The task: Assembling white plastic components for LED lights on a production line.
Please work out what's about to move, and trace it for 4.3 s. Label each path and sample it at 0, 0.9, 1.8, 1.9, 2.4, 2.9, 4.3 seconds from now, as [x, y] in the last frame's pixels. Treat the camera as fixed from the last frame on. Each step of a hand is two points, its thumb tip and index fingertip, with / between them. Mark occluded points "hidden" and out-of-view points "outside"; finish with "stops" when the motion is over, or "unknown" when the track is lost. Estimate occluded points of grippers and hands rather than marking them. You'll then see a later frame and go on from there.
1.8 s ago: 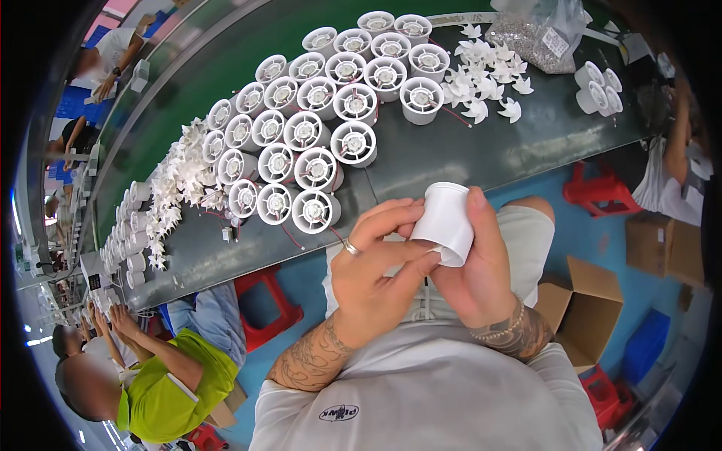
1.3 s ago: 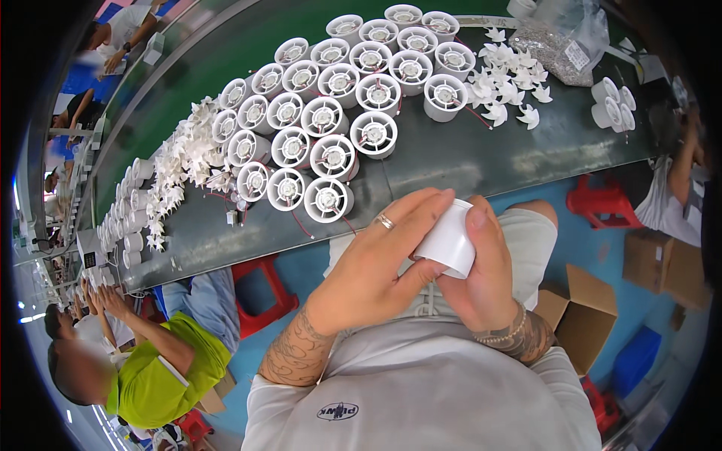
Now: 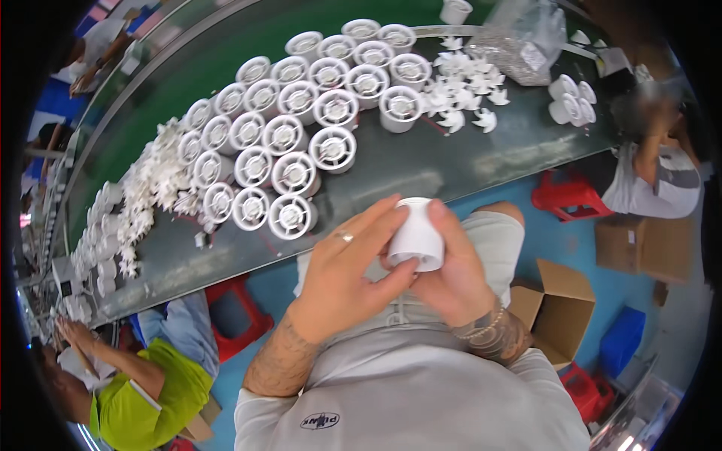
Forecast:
white cylindrical fan housing: [415, 235] [405, 253] [529, 136] [537, 115] hidden hidden [542, 96]
white cylindrical fan housing: [455, 11] [455, 11] [455, 11] [455, 11] [377, 5] [364, 13] [413, 213]
small white plastic impeller: [411, 262] [411, 280] hidden hidden hidden hidden hidden
left hand: [399, 264]/[398, 210] [397, 280]/[399, 226] [277, 285]/[271, 259] [224, 273]/[219, 256] [190, 255]/[188, 249] [188, 247]/[177, 241] [392, 262]/[401, 242]
right hand: [436, 200]/[395, 209] [426, 212]/[385, 228] [515, 137]/[539, 122] [528, 125]/[551, 106] [400, 22]/[402, 10] [399, 18]/[405, 8] [448, 186]/[415, 180]

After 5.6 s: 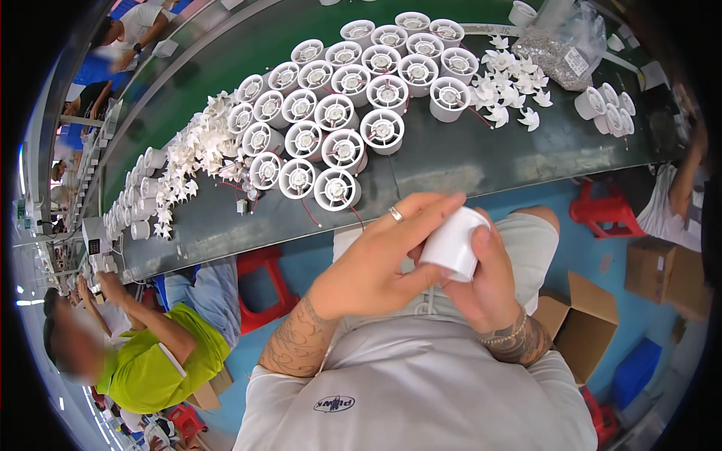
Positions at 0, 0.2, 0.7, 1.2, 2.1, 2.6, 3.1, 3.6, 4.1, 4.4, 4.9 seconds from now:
white cylindrical fan housing: [456, 244] [447, 252] [443, 255] [433, 258] hidden hidden [579, 108] stops
white cylindrical fan housing: [521, 14] [521, 14] [521, 14] [521, 14] [497, 13] outside [502, 147] [499, 160] [529, 179] [516, 193] [488, 200]
small white plastic impeller: hidden hidden hidden hidden [197, 186] [190, 200] [193, 199] [213, 180] [477, 207] [486, 219] [471, 230]
left hand: [439, 275]/[459, 202] [426, 278]/[457, 212] [432, 285]/[455, 220] [441, 276]/[454, 215] [220, 201]/[193, 193] [195, 202]/[190, 202] [194, 200]/[187, 198] [215, 186]/[222, 184] [470, 221]/[476, 200] [471, 231]/[477, 211] [456, 234]/[452, 222]
right hand: [486, 226]/[443, 208] [472, 231]/[436, 220] [463, 231]/[427, 228] [444, 237]/[430, 221] [499, 17]/[504, 1] outside [470, 184]/[488, 168] [455, 176]/[476, 163] [528, 171]/[488, 158] [525, 181]/[482, 168] [511, 190]/[463, 178]

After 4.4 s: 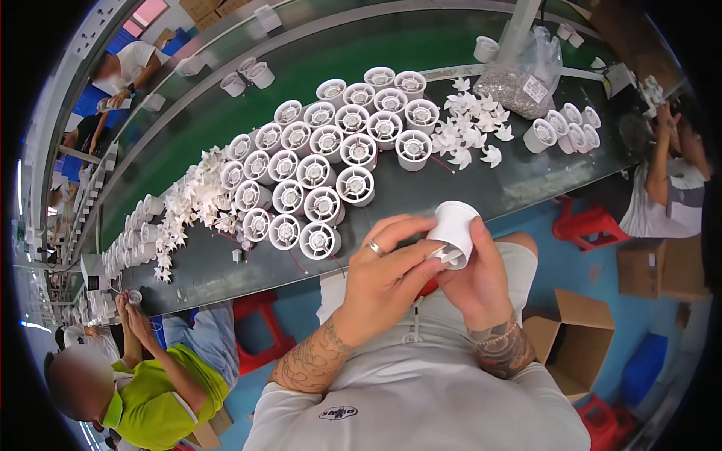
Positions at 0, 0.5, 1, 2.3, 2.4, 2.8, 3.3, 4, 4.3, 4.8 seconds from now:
white cylindrical fan housing: [452, 235] [434, 244] [424, 279] [476, 212] [512, 179] hidden hidden hidden [548, 152] [548, 152]
white cylindrical fan housing: [485, 48] [485, 48] [485, 48] [485, 48] [485, 48] [485, 48] [459, 51] [471, 65] [466, 218] [426, 216]
small white plastic impeller: [447, 255] [434, 266] [428, 306] hidden hidden hidden hidden hidden hidden hidden
small white plastic impeller: hidden hidden hidden hidden hidden hidden hidden [185, 244] [197, 256] [199, 261]
left hand: [436, 266]/[439, 249] [424, 271]/[417, 260] [412, 304]/[426, 243] [381, 291]/[362, 231] [333, 283]/[309, 241] [222, 265]/[212, 255] [229, 258]/[222, 252] [195, 243]/[182, 243] [200, 259]/[190, 254] [207, 261]/[201, 254]
right hand: [485, 215]/[445, 208] [471, 225]/[428, 219] [462, 262]/[425, 246] [465, 227]/[478, 212] [503, 190]/[519, 178] [504, 107]/[505, 89] [448, 55]/[454, 46] [463, 75]/[467, 64] [452, 233]/[455, 210] [411, 229]/[428, 214]

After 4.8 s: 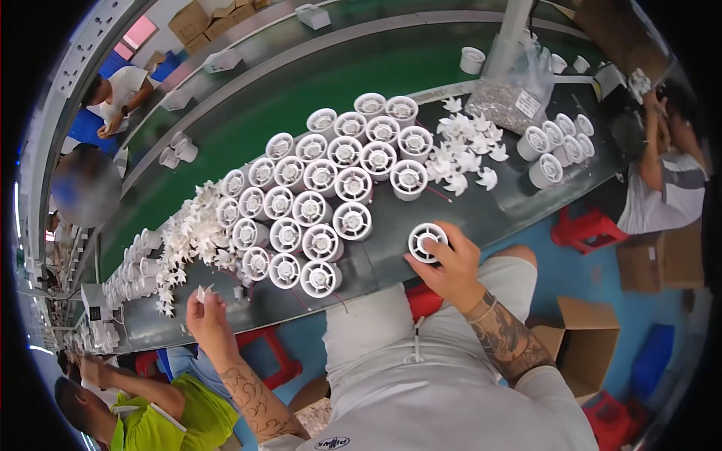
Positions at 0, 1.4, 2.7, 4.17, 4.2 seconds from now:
white cylindrical fan housing: [428, 244] [428, 299] [437, 298] [527, 161] [527, 158]
small white plastic impeller: [204, 294] [423, 321] hidden hidden hidden
left hand: [212, 294]/[205, 287] [420, 326]/[407, 289] [440, 321]/[436, 273] [351, 347]/[352, 314] [343, 345]/[342, 315]
right hand: [413, 257]/[430, 243] [457, 275]/[425, 274] [458, 269]/[429, 269] [520, 175]/[526, 144] [522, 173]/[527, 141]

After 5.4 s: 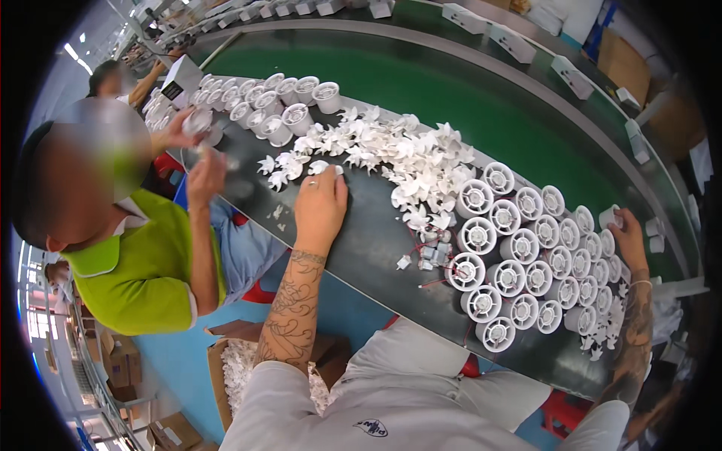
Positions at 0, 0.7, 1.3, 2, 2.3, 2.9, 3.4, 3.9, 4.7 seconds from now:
white cylindrical fan housing: [610, 219] [618, 349] [595, 408] [591, 412] [585, 410] [581, 413] [581, 404] [585, 398] [579, 400]
small white plastic impeller: [324, 169] [484, 254] [556, 402] [558, 406] [553, 410] [552, 418] [551, 409] [558, 403] [553, 410]
left hand: [342, 179]/[336, 168] [486, 260]/[491, 248] [547, 397]/[559, 392] [550, 400]/[561, 393] [547, 408]/[556, 401] [545, 414]/[554, 411] [547, 404]/[551, 402] [551, 404]/[555, 398] [547, 410]/[558, 404]
right hand: [613, 226]/[617, 216] [622, 340]/[619, 315] [597, 380]/[583, 361] [598, 397]/[590, 386] [594, 399]/[586, 384] [591, 409]/[586, 393] [593, 404]/[591, 386] [598, 394]/[597, 373] [595, 399]/[598, 378]

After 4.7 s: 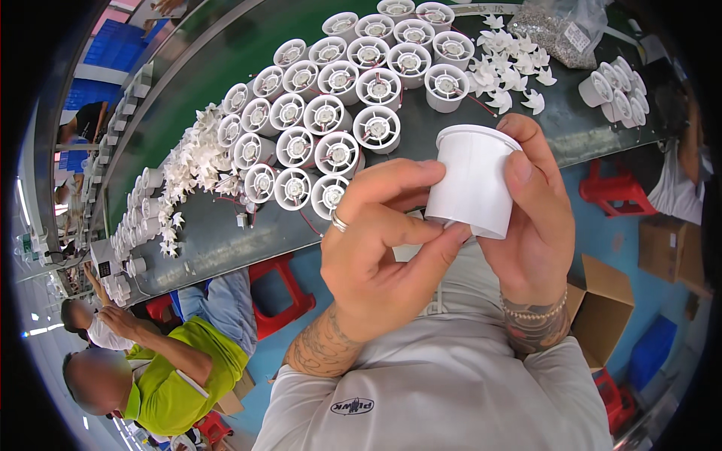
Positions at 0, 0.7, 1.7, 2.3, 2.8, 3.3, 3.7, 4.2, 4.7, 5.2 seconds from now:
white cylindrical fan housing: [473, 180] [443, 217] [428, 212] [421, 212] [444, 202] [464, 209] [454, 217] [450, 233] [455, 225] [461, 228]
small white plastic impeller: [456, 227] hidden hidden hidden [449, 232] [464, 235] [456, 236] [456, 238] stops
left hand: [454, 232]/[437, 215] [443, 253]/[427, 156] [433, 253]/[411, 160] [437, 257]/[411, 162] [449, 247]/[437, 146] [466, 246]/[466, 165] [447, 243]/[460, 178] [451, 251]/[457, 187] [454, 246]/[460, 183] [461, 251]/[465, 178]
right hand: [515, 151]/[498, 122] [473, 181]/[461, 150] [449, 183]/[448, 143] [442, 181]/[441, 134] [471, 173]/[450, 144] [489, 173]/[455, 160] [464, 185]/[440, 178] [457, 200]/[435, 188] [464, 191]/[436, 185] [474, 188]/[445, 184]

